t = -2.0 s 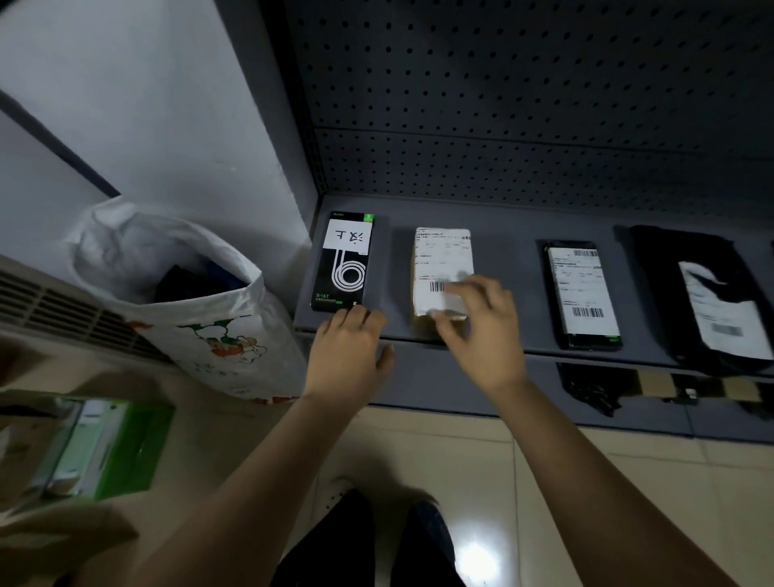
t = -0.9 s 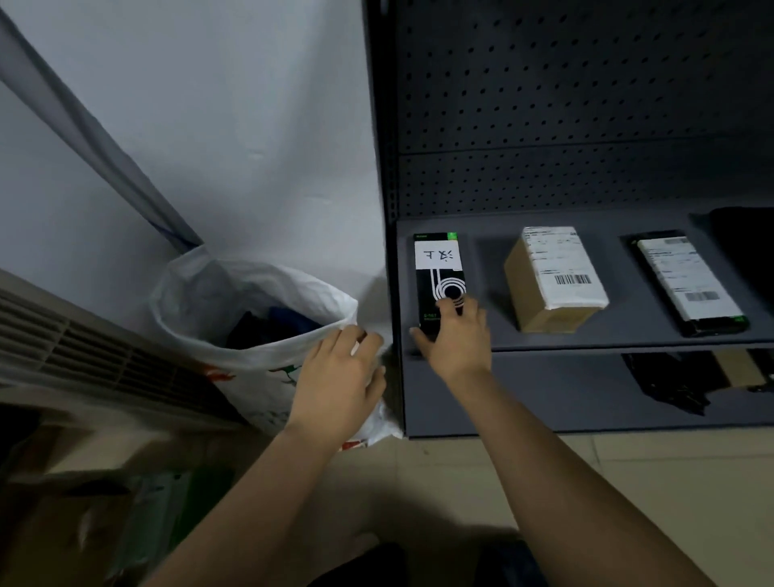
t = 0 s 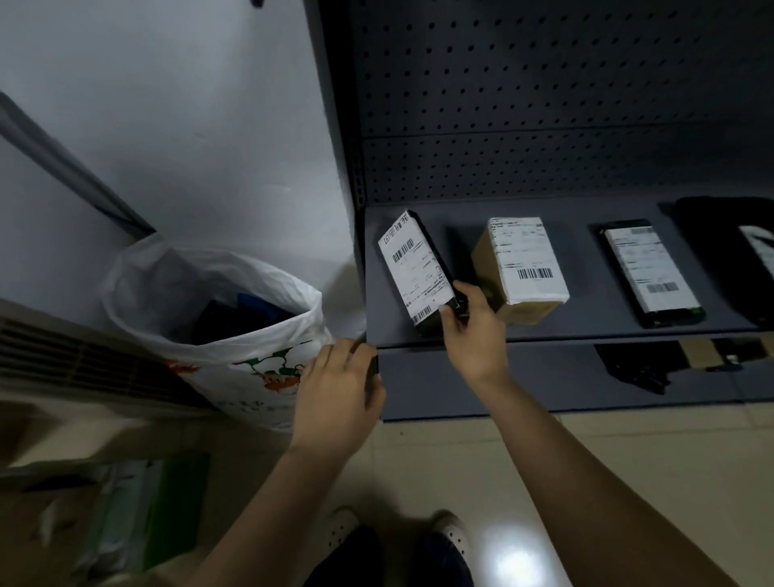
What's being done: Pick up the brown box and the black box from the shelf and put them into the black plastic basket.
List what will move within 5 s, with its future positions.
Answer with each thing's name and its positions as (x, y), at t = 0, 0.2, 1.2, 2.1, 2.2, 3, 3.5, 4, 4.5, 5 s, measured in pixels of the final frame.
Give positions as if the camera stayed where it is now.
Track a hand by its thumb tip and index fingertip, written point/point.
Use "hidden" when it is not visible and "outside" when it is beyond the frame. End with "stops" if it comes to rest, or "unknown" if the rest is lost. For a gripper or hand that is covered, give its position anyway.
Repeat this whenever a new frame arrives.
flat black box with white cable graphic and shipping label: (417, 269) (412, 271) (470, 481) outside hidden hidden hidden hidden hidden hidden
left hand: (373, 383)/(371, 357) (372, 390)/(369, 366) (439, 438)/(446, 418) outside unknown
right hand: (446, 306)/(455, 280) (446, 312)/(451, 287) (598, 455)/(620, 417) unknown

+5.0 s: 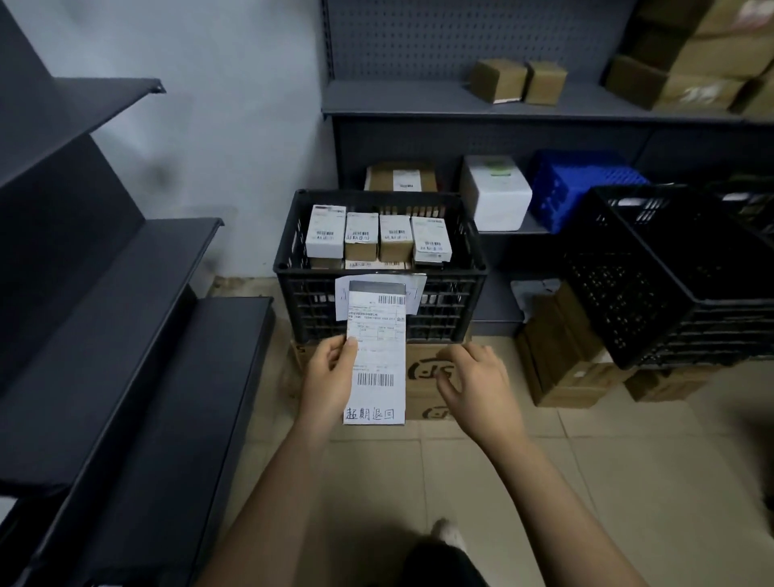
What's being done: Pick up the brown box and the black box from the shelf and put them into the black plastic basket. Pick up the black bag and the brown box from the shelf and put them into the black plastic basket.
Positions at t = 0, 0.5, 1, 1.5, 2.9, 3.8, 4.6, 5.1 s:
flat black box with white cable graphic and shipping label: (376, 353) (390, 234) (415, 219) (428, 231) hidden hidden hidden hidden
left hand: (352, 340)/(356, 338) (373, 223)/(371, 228) (405, 209)/(398, 210) (422, 223)/(414, 225) (384, 451)/(363, 467) unknown
right hand: (442, 375)/(443, 361) (430, 240)/(431, 232) (449, 234)/(447, 225) (448, 238)/(448, 232) (375, 405)/(357, 410) unknown

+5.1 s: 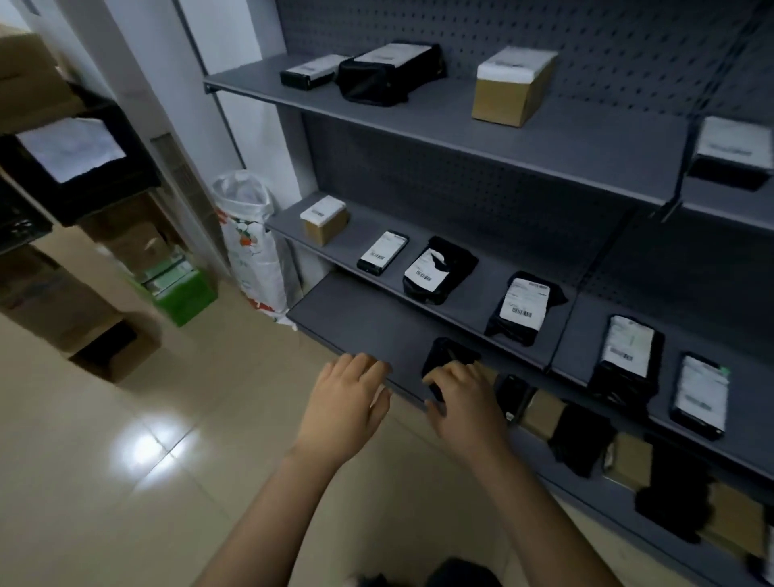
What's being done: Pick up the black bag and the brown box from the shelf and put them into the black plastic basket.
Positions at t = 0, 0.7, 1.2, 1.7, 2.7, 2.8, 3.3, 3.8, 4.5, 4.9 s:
black plastic mailer bag with shipping label: (447, 356) (447, 356) (447, 356) (447, 356) (447, 356) (447, 356) (438, 372) (430, 361) (428, 363) (430, 370)
left hand: (385, 391)/(383, 376) (399, 326)/(403, 324) (398, 340)/(398, 342) (419, 381)/(424, 374) (431, 380)/(441, 368) (432, 383)/(442, 369) (422, 389)/(432, 375) (429, 367)/(438, 363) (411, 359)/(417, 353) (418, 372)/(422, 357)
right hand: (428, 396)/(425, 381) (428, 359)/(427, 344) (411, 366)/(418, 357) (431, 399)/(438, 391) (444, 386)/(453, 374) (447, 386)/(459, 376) (438, 390)/(453, 384) (427, 378)/(431, 370) (428, 372)/(439, 367) (430, 377)/(444, 373)

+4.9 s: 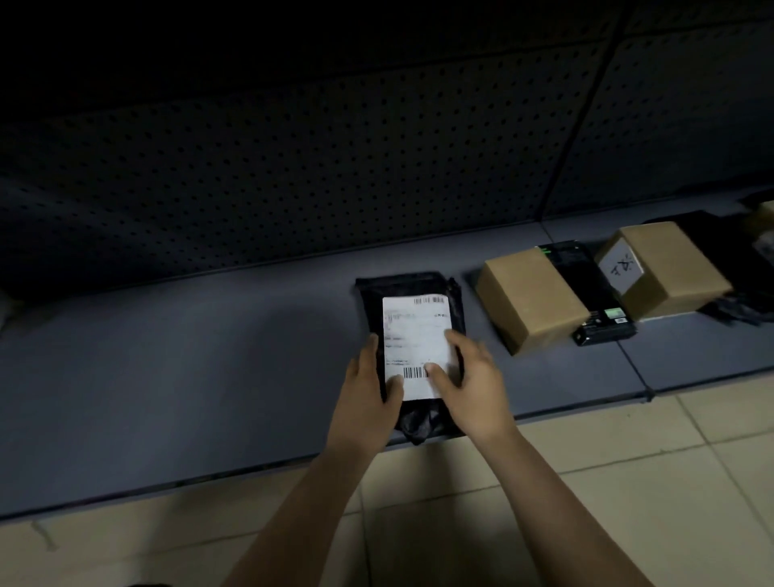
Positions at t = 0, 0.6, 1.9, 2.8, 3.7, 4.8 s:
small brown cardboard box with shipping label: (532, 299) (532, 299) (543, 319) (542, 312) (544, 307) hidden
left hand: (398, 373)/(375, 334) (520, 364)/(515, 343) (530, 336)/(519, 295) (518, 352)/(506, 327) (519, 339)/(501, 323) unknown
right hand: (430, 362)/(447, 331) (574, 358)/(581, 337) (572, 344)/(578, 326) (560, 358)/(576, 329) (560, 340)/(578, 315) unknown

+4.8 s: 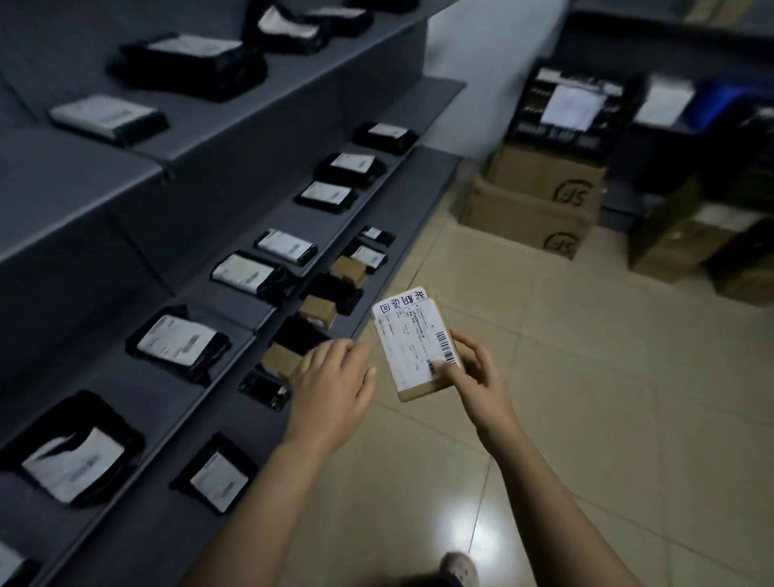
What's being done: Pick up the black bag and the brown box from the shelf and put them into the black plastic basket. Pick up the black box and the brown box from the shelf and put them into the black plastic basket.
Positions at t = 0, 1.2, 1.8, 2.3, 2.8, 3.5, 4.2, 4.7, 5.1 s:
small brown cardboard box with shipping label: (416, 344) (623, 149) (639, 84) (624, 58) (599, 52) (561, 108) (555, 127) stops
left hand: (367, 370)/(361, 355) (578, 149)/(571, 148) (602, 95)/(600, 89) (598, 63)/(590, 66) (590, 49)/(585, 44) (559, 100)/(552, 100) (552, 120)/(545, 122) (560, 97)/(557, 97) (561, 58)/(559, 57)
right hand: (436, 364)/(444, 333) (631, 163)/(646, 153) (645, 95)/(659, 84) (632, 62)/(638, 62) (612, 49)/(613, 58) (567, 110)/(567, 119) (563, 131)/(561, 135) (571, 102)/(569, 101) (567, 64)/(568, 60)

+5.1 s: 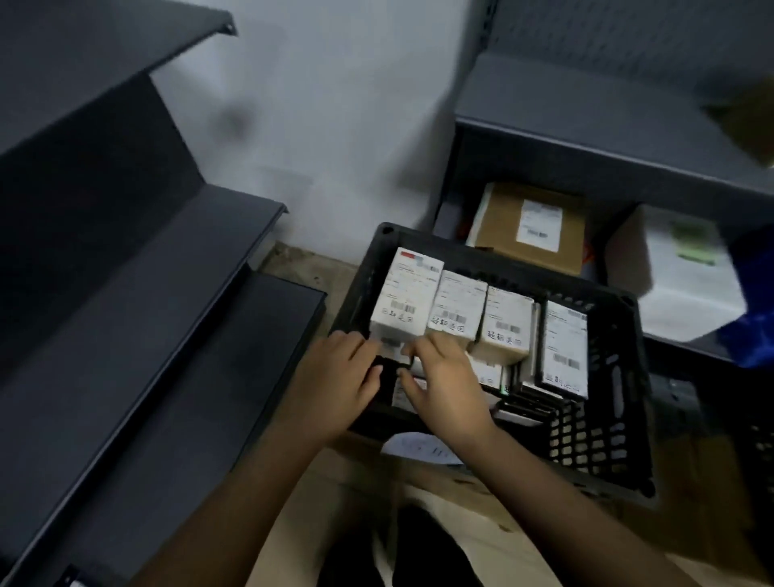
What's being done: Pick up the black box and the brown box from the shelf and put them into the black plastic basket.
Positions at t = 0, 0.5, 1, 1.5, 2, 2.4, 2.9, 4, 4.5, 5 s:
left hand: (376, 367)/(374, 353) outside unknown
right hand: (404, 373)/(405, 356) (191, 542)/(171, 525) outside unknown

